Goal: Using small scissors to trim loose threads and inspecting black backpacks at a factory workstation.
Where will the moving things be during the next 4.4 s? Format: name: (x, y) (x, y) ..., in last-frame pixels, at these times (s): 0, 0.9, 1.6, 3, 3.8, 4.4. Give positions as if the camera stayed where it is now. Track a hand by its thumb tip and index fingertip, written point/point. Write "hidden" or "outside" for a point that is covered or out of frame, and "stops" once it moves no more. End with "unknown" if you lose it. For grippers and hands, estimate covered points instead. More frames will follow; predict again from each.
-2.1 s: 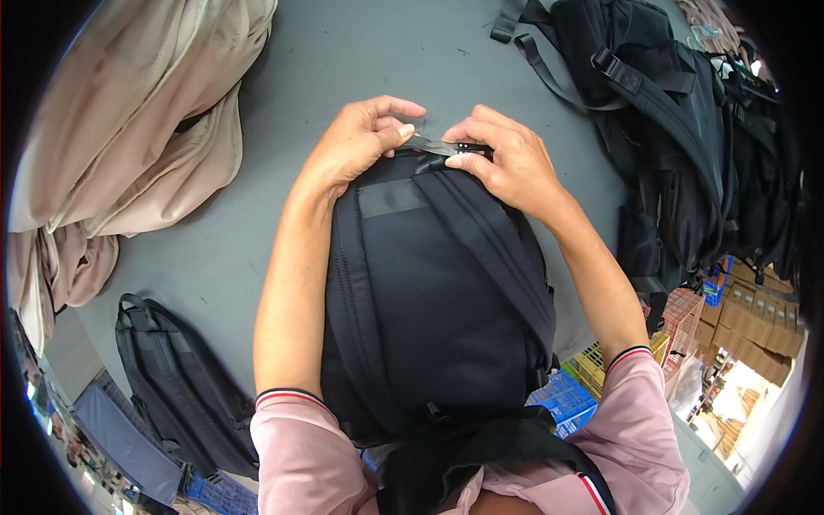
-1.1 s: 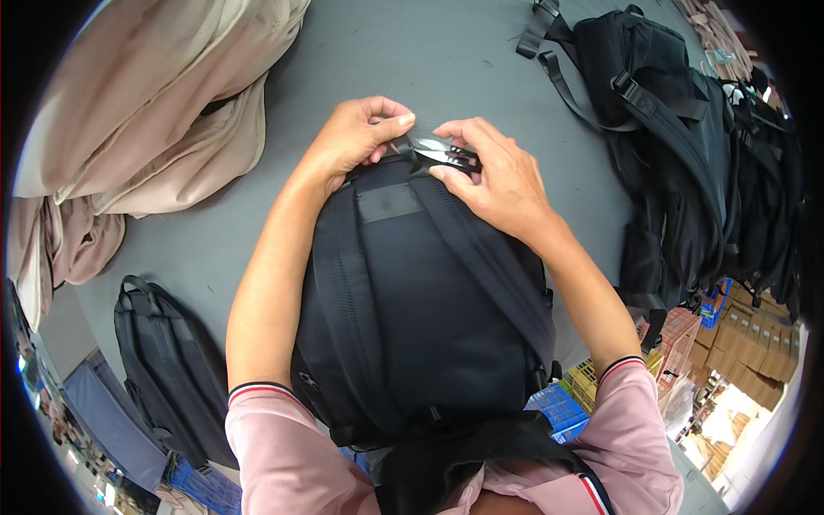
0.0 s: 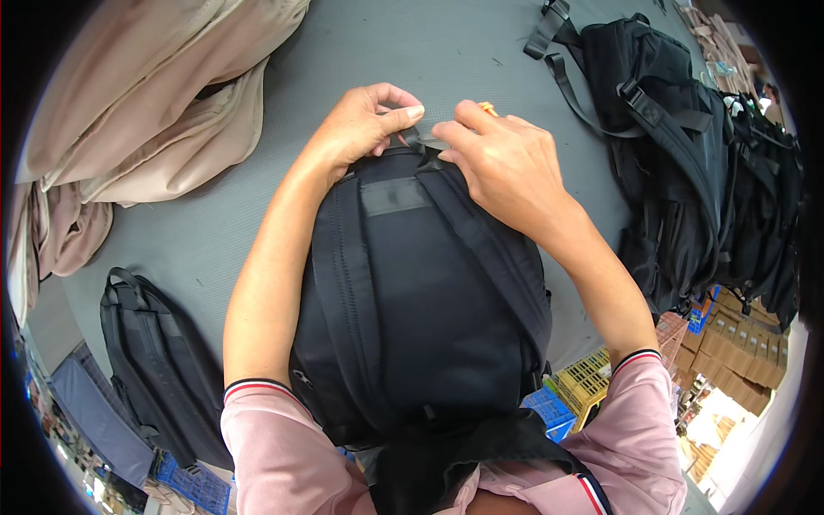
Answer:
black backpack: (420, 290) (421, 315) (410, 425) (415, 437) (405, 386) (412, 348)
small thread scissors: (438, 143) (462, 154) (531, 406) (506, 396) (496, 335) (542, 326)
left hand: (424, 110)/(416, 111) (410, 161)/(412, 150) (452, 387)/(457, 348) (454, 388)/(465, 354) (417, 288)/(395, 221) (384, 324)/(372, 292)
right hand: (461, 148)/(460, 145) (440, 184)/(450, 185) (512, 408)/(542, 398) (503, 395)/(518, 397) (481, 353)/(500, 312) (529, 339)/(527, 320)

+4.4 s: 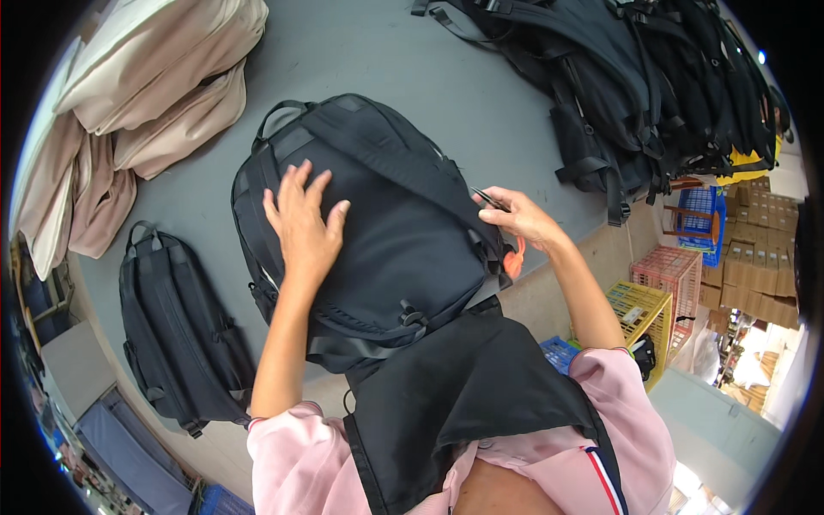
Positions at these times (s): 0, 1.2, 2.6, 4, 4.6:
black backpack: (367, 225) (372, 241) (379, 244) (371, 238) (372, 238)
small thread scissors: (492, 201) (479, 256) (481, 285) (489, 277) (491, 281)
left hand: (340, 207)/(324, 175) (449, 302)/(438, 265) (449, 310)/(439, 282) (452, 291)/(446, 264) (457, 310)/(446, 282)
right hand: (481, 212)/(479, 204) (461, 265)/(466, 253) (479, 291)/(488, 269) (486, 285)/(491, 266) (483, 287)/(484, 274)

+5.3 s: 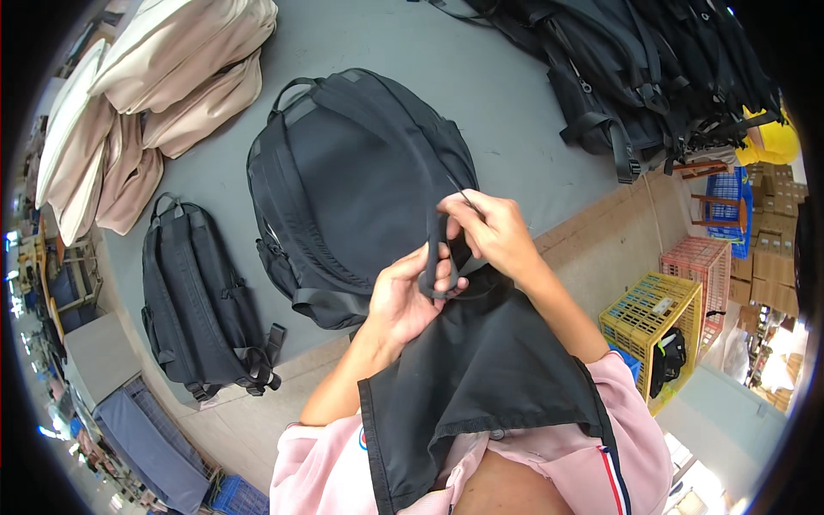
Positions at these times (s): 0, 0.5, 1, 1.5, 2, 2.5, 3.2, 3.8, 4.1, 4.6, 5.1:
black backpack: (358, 191) (358, 189) (362, 187) (360, 185) (359, 186) (371, 205) (386, 203) (386, 206) (384, 208) (382, 206) (391, 171)
small thread scissors: (469, 203) (460, 173) (507, 191) (469, 214) (473, 203) (481, 227) (504, 225) (513, 225) (521, 230) (519, 222) (511, 211)
left hand: (423, 244)/(444, 245) (462, 289)/(448, 254) (440, 247)/(433, 222) (437, 245)/(435, 209) (439, 248)/(427, 209) (392, 157)/(381, 139) (477, 195)/(474, 185) (481, 185)/(477, 183) (480, 184)/(474, 182) (477, 182)/(471, 180) (480, 83)/(467, 55)
right hand: (454, 200)/(447, 203) (432, 192)/(431, 149) (476, 189)/(467, 185) (464, 225)/(469, 202) (460, 213)/(467, 197) (458, 230)/(480, 216) (465, 239)/(480, 226) (514, 233)/(514, 214) (516, 233)/(517, 222) (511, 229)/(510, 214) (483, 210)/(498, 197)

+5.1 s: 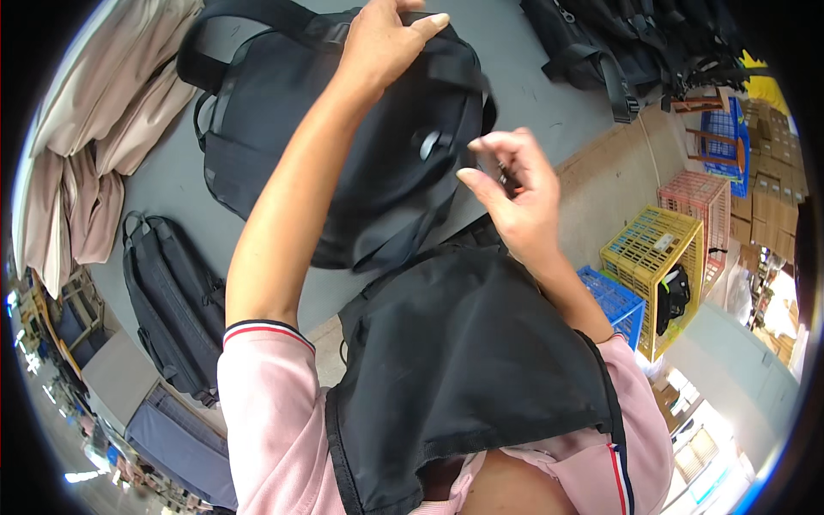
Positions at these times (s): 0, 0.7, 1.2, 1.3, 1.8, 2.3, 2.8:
black backpack: (348, 135) (347, 131) (356, 139) (357, 138) (354, 146) (347, 136) (311, 152)
small thread scissors: (494, 167) (463, 212) (465, 225) (473, 226) (443, 224) (459, 200) (395, 260)
left hand: (441, 17)/outside (396, 238)/(397, 220) (411, 200)/(408, 199) (417, 207)/(412, 202) (413, 205)/(415, 190) (401, 191)/(405, 180) (288, 250)/(284, 232)
right hand: (461, 168)/(478, 151) (441, 210)/(434, 187) (440, 234)/(448, 192) (454, 238)/(466, 194) (480, 229)/(456, 219) (455, 211)/(447, 185) (408, 250)/(364, 240)

